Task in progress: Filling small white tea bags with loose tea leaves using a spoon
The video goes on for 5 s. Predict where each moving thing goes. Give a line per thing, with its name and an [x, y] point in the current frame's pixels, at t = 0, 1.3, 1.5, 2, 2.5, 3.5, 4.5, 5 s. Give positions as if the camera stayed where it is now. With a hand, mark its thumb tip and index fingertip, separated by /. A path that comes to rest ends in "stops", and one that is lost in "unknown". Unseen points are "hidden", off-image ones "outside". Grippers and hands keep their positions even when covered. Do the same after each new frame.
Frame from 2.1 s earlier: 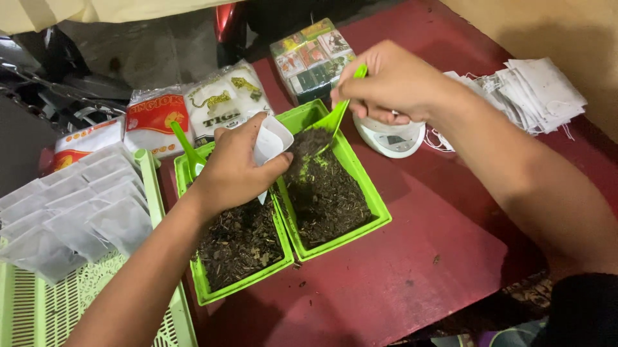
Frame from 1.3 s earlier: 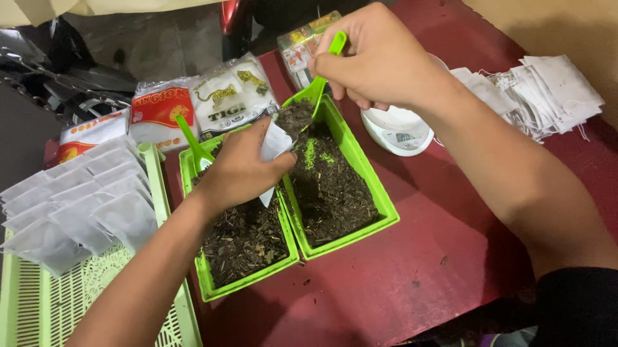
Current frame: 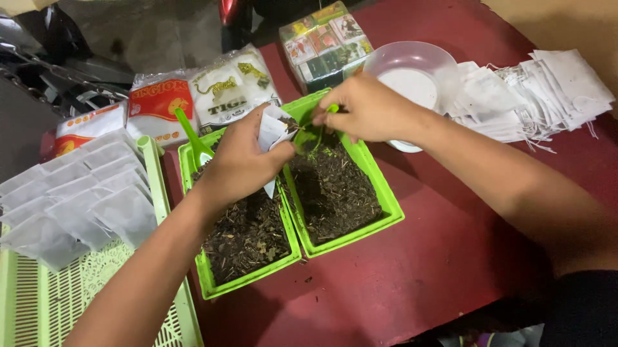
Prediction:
green plastic spoon: [315, 130] [331, 81] [316, 84] [292, 95] [315, 61] [319, 155] [322, 86] [322, 81]
small white tea bag: [274, 134] [279, 138] [278, 139] [275, 139] [273, 134] [269, 130] [284, 145] [284, 145]
left hand: [290, 145]/[289, 136] [291, 149]/[286, 143] [294, 149]/[291, 138] [291, 145]/[290, 122] [294, 140]/[287, 121] [289, 141]/[282, 125] [299, 151]/[297, 139] [299, 152]/[298, 139]
right hand: [324, 119]/[316, 124] [339, 44]/[343, 58] [322, 49]/[325, 59] [292, 85]/[297, 89] [318, 47]/[313, 49] [313, 140]/[314, 151] [321, 44]/[327, 65] [323, 40]/[335, 49]

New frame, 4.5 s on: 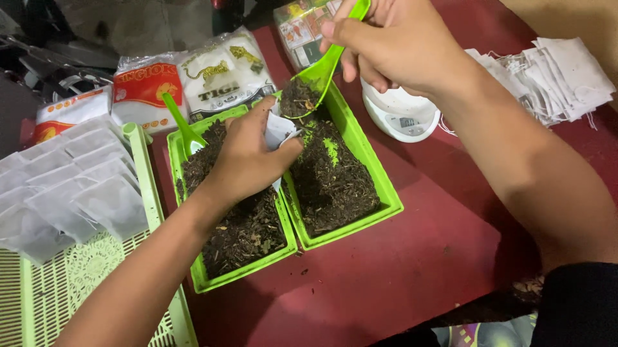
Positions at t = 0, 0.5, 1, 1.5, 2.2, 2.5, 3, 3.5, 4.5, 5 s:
green plastic spoon: [322, 71] [322, 65] [322, 65] [316, 67] [325, 58] [335, 56] [331, 142] [337, 142] [327, 148] [327, 148]
small white tea bag: [280, 134] [281, 134] [281, 134] [281, 134] [281, 131] [278, 125] [274, 123] [272, 122] [271, 119] [284, 114]
left hand: [296, 141]/[294, 127] [296, 142]/[295, 128] [297, 142]/[290, 131] [298, 140]/[292, 131] [301, 139]/[299, 121] [298, 138]/[298, 111] [294, 130]/[276, 97] [295, 130]/[281, 116] [299, 129]/[267, 116] [318, 134]/[275, 110]
right hand: [321, 25]/[327, 49] [324, 20]/[336, 30] [322, 20]/[329, 28] [316, 32]/[326, 49] [333, 10]/[329, 32] [352, 20]/[360, 55] [330, 121]/[331, 123] [332, 123]/[338, 109] [287, 123]/[301, 129] [303, 94]/[311, 101]

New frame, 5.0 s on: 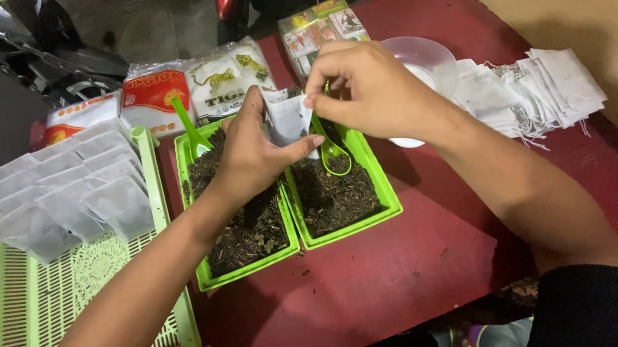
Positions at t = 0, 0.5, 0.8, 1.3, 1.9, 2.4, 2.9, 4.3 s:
green plastic spoon: [327, 146] [327, 146] [327, 146] [327, 146] [327, 146] [327, 146] [330, 148] [323, 165]
small white tea bag: [289, 118] [300, 98] [298, 97] [280, 98] [288, 125] [283, 120] [273, 114] [265, 105]
left hand: [321, 137]/[280, 114] [275, 94]/[266, 107] [269, 89]/[263, 97] [318, 134]/[268, 80] [317, 144]/[284, 109] [304, 140]/[277, 109] [296, 135]/[266, 88] [287, 123]/[251, 90]
right hand: [307, 99]/[315, 105] [322, 69]/[329, 71] [322, 64]/[330, 67] [294, 83]/[301, 88] [307, 117]/[309, 122] [329, 111]/[329, 114] [335, 130]/[332, 121] [385, 156]/[353, 144]

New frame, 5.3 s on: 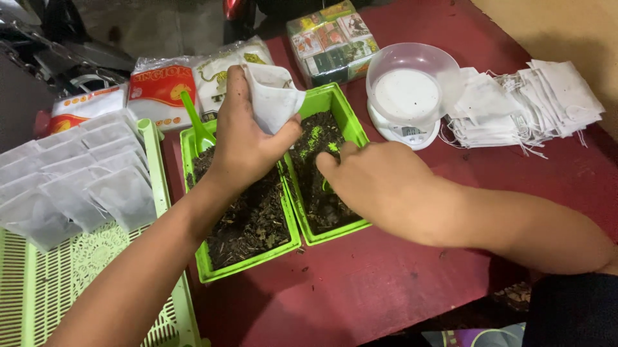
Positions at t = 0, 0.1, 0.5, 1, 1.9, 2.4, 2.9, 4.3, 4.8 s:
green plastic spoon: [329, 173] [327, 174] [326, 202] [313, 179] [338, 159] [346, 155] [330, 137] [325, 98] [320, 112]
small white tea bag: [274, 99] [274, 99] [273, 97] [273, 97] [270, 95] [264, 93] stops
left hand: [295, 118]/[268, 85] [294, 117]/[267, 85] [293, 117]/[259, 87] [291, 116]/[256, 87] [286, 111]/[255, 79] [283, 105]/[254, 83] stops
right hand: [366, 177]/[343, 166] [358, 169]/[340, 159] [356, 201]/[341, 191] [339, 166]/[326, 162] [362, 152]/[356, 148] [368, 137]/[363, 138] [370, 135]/[348, 127] [347, 90]/[344, 85] [333, 105]/[327, 104]

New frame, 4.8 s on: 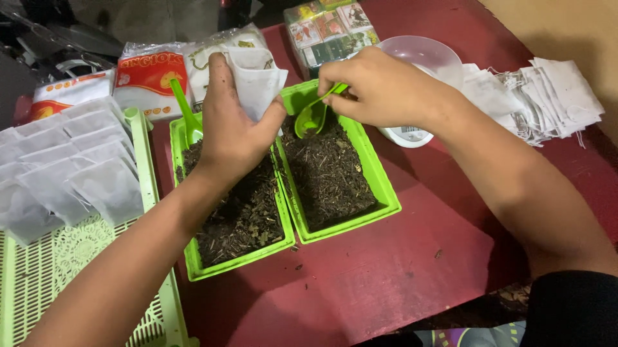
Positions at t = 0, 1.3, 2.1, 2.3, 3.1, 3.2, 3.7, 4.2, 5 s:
green plastic spoon: [320, 106] [324, 106] [322, 101] [320, 109] [320, 142] [322, 138] [342, 79] [351, 48] [334, 51]
small white tea bag: [257, 85] [262, 87] [270, 105] [271, 106] [274, 105] [274, 105] [282, 108] [296, 114] [296, 114]
left hand: [277, 97]/[247, 75] [278, 103]/[252, 74] [289, 116]/[265, 91] [290, 116]/[267, 95] [288, 122]/[268, 89] [288, 125]/[268, 89] [297, 124]/[275, 102] [302, 134]/[295, 105] [304, 134]/[294, 109]
right hand: [333, 99]/[326, 98] [333, 99]/[328, 97] [330, 90]/[326, 90] [327, 102]/[322, 103] [326, 127]/[316, 133] [327, 121]/[316, 127] [355, 43]/[349, 51] [377, 10]/[367, 17] [343, 28]/[345, 34]

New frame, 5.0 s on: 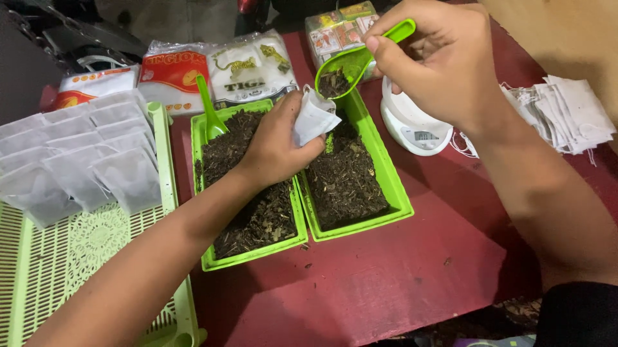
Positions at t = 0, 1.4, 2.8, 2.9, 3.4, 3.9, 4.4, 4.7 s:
green plastic spoon: [359, 59] [347, 96] [344, 170] [342, 170] [334, 122] [330, 107] [333, 133] [336, 126]
small white tea bag: [315, 118] [303, 110] stops
left hand: [321, 137]/[313, 113] [315, 127]/[302, 102] stops
right hand: [370, 38]/[371, 43] [346, 83]/[344, 87] [350, 159]/[335, 161] [345, 160]/[334, 165] [343, 114]/[330, 111] [345, 96]/[333, 97] [334, 118]/[341, 128] [339, 107]/[341, 117]

